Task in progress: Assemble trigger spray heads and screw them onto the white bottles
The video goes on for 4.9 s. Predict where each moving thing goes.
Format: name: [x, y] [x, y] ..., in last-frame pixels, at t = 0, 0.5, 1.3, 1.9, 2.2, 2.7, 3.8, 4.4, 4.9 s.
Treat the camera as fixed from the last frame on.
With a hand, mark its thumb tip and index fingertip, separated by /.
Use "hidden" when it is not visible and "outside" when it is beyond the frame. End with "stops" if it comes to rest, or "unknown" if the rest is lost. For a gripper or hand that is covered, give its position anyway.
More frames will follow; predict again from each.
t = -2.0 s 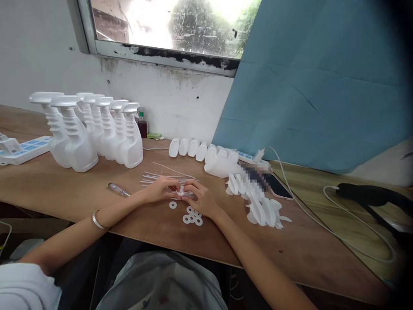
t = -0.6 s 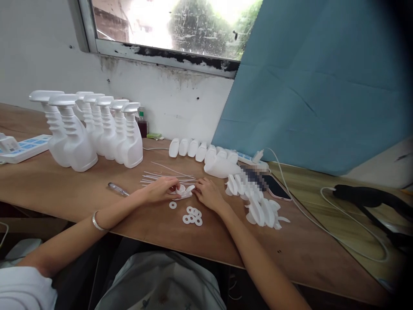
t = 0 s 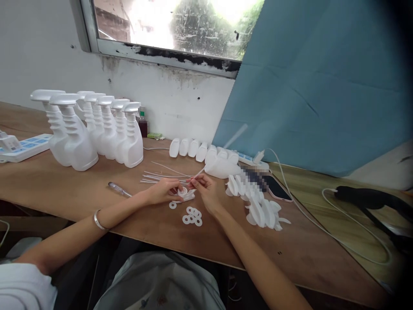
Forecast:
white trigger spray head: [185, 195] [185, 194] [183, 194] [182, 192] [193, 179] [213, 175] [233, 177] [233, 174] [217, 174]
thin white dip tube: [218, 153] [207, 153] [194, 162] [192, 160] [186, 157] [196, 136] [199, 148] [200, 161] hidden
white plastic bottle: [174, 148] [174, 148] [174, 148] [174, 148] [174, 148] [176, 146] [129, 132] [138, 147] [167, 161]
left hand: [183, 201]/[181, 193] [184, 200]/[182, 193] [184, 200]/[182, 194] [185, 199]/[182, 193] [195, 184]/[192, 169] [181, 149]/[170, 139] [99, 131]/[103, 130] [115, 135]/[116, 137] [147, 147]/[150, 149]
right hand: [193, 178]/[192, 180] [187, 183]/[186, 184] [186, 184]/[184, 188] [184, 186]/[185, 188] [199, 175]/[197, 175] [218, 169]/[217, 168] [237, 169]/[238, 169] [235, 165]/[238, 165] [208, 174]/[213, 166]

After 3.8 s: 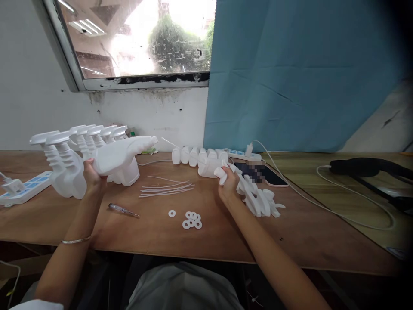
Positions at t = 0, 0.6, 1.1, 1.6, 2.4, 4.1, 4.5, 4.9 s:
white trigger spray head: [221, 175] [221, 172] [204, 175] [201, 178] [197, 181] [196, 180] [199, 178] [200, 178]
thin white dip tube: [186, 155] [190, 166] hidden hidden hidden hidden hidden hidden
white plastic bottle: [120, 154] [131, 166] [159, 173] [157, 176] [155, 174] [152, 173] [155, 173] [158, 174]
left hand: [93, 159]/[97, 157] [107, 160]/[109, 161] [138, 164]/[142, 165] [136, 167]/[142, 167] [133, 167]/[137, 169] [131, 166]/[135, 168] unknown
right hand: [223, 167]/[225, 167] [220, 164]/[224, 163] [197, 177]/[200, 169] [193, 188]/[198, 168] [191, 182]/[195, 174] [191, 178]/[192, 179] [194, 176]/[193, 177] [194, 175]/[194, 176]

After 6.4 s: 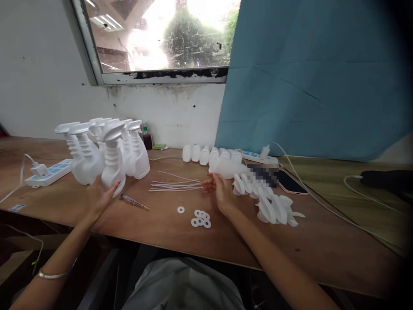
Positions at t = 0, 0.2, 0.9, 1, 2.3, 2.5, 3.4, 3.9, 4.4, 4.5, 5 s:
white trigger spray head: [112, 133] [84, 136] [86, 133] stops
white plastic bottle: [113, 170] [100, 174] stops
white trigger spray head: [238, 183] [238, 183] [243, 180] [243, 181] [192, 189] [191, 190] [187, 194] stops
white ring washer: [181, 210] [181, 210] [181, 210] [181, 210] [188, 185] [186, 186] [188, 189] [189, 191] hidden hidden hidden
left hand: [118, 181]/[107, 173] [108, 182]/[94, 178] [100, 189]/[89, 194] [114, 191]/[107, 194] [190, 188]/[188, 187] [190, 189]/[187, 183] [191, 200]/[188, 193] [191, 200]/[188, 195] [190, 201]/[191, 194] stops
right hand: [213, 173]/[207, 175] [207, 176]/[204, 178] [226, 180]/[226, 177] [229, 181]/[228, 179] [194, 184]/[192, 184] [192, 187]/[190, 186] [189, 196]/[191, 190] [190, 196]/[190, 194] [201, 185]/[196, 180] [201, 187]/[196, 183] [204, 190]/[199, 192]

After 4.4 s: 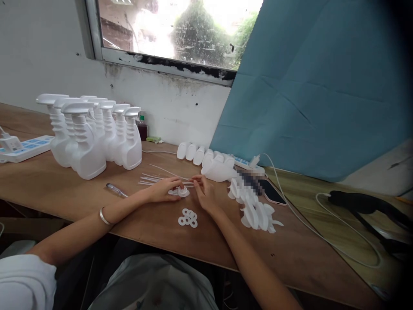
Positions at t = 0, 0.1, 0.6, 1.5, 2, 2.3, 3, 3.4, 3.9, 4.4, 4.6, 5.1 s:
white trigger spray head: [180, 192] [180, 193] [181, 192] [182, 193] [181, 193] [181, 193] [184, 184] [198, 184] [201, 183] [224, 181] stops
thin white dip tube: hidden hidden hidden [212, 161] [202, 156] [194, 165] [174, 159] [183, 149] [182, 148] [200, 155] [198, 154] [194, 157]
white plastic bottle: [181, 151] [181, 151] [181, 151] [181, 151] [181, 151] [181, 151] [181, 151] [181, 151] [182, 151] [147, 144] [140, 143] [136, 144]
left hand: [181, 199]/[183, 192] [180, 199]/[184, 192] [180, 197]/[185, 191] [180, 197]/[185, 191] [181, 197]/[185, 191] [182, 198]/[185, 191] [183, 191]/[184, 181] [185, 159]/[187, 148] [181, 149]/[178, 145] [130, 137]/[128, 131] [117, 139]/[117, 134] [111, 139]/[113, 136]
right hand: [194, 184]/[190, 179] [193, 186]/[189, 181] [196, 189]/[190, 190] [187, 183]/[187, 186] [186, 184]/[184, 188] [187, 186]/[184, 189] [187, 185]/[187, 182] [202, 177]/[199, 180] [206, 176]/[203, 178] [226, 176]/[227, 176] stops

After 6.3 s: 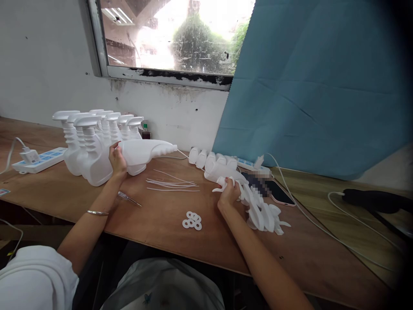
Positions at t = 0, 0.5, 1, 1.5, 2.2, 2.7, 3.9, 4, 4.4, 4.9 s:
white trigger spray head: [226, 183] [207, 185] [204, 188] [203, 190] [204, 189] [203, 191] stops
right hand: [228, 179]/[227, 179] [203, 182]/[205, 177] [199, 181]/[202, 178] [196, 184]/[201, 178] [196, 186]/[201, 178] [194, 187]/[199, 181] [196, 181]/[199, 182] [197, 180]/[199, 183] [194, 182]/[197, 186] [196, 181]/[195, 186]

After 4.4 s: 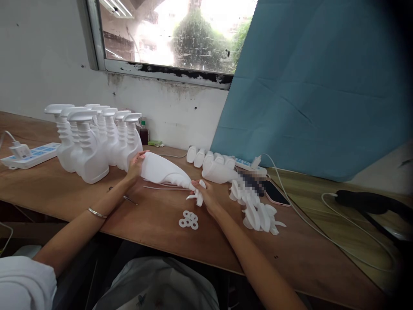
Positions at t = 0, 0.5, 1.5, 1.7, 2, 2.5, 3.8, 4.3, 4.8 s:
white trigger spray head: [199, 191] [199, 192] [201, 180] [203, 181] [200, 184] [195, 185] [83, 117] [105, 120] [113, 121]
white plastic bottle: [161, 170] [160, 169] [160, 167] [163, 169] [151, 172] [146, 176] [101, 162] [113, 161] [118, 156]
left hand: [145, 155]/[149, 151] [140, 153]/[144, 149] [139, 152]/[144, 148] [158, 165]/[156, 148] [191, 183]/[202, 172] [183, 182]/[196, 175] [111, 172]/[89, 159] [114, 175]/[97, 164] [157, 212]/[161, 210]
right hand: [192, 181]/[194, 185] [194, 180]/[193, 185] [202, 177]/[197, 187] [205, 176]/[201, 187] [203, 178]/[199, 188] [195, 180]/[191, 190] [191, 190]/[188, 190] [233, 185]/[230, 182] [231, 191]/[228, 192]

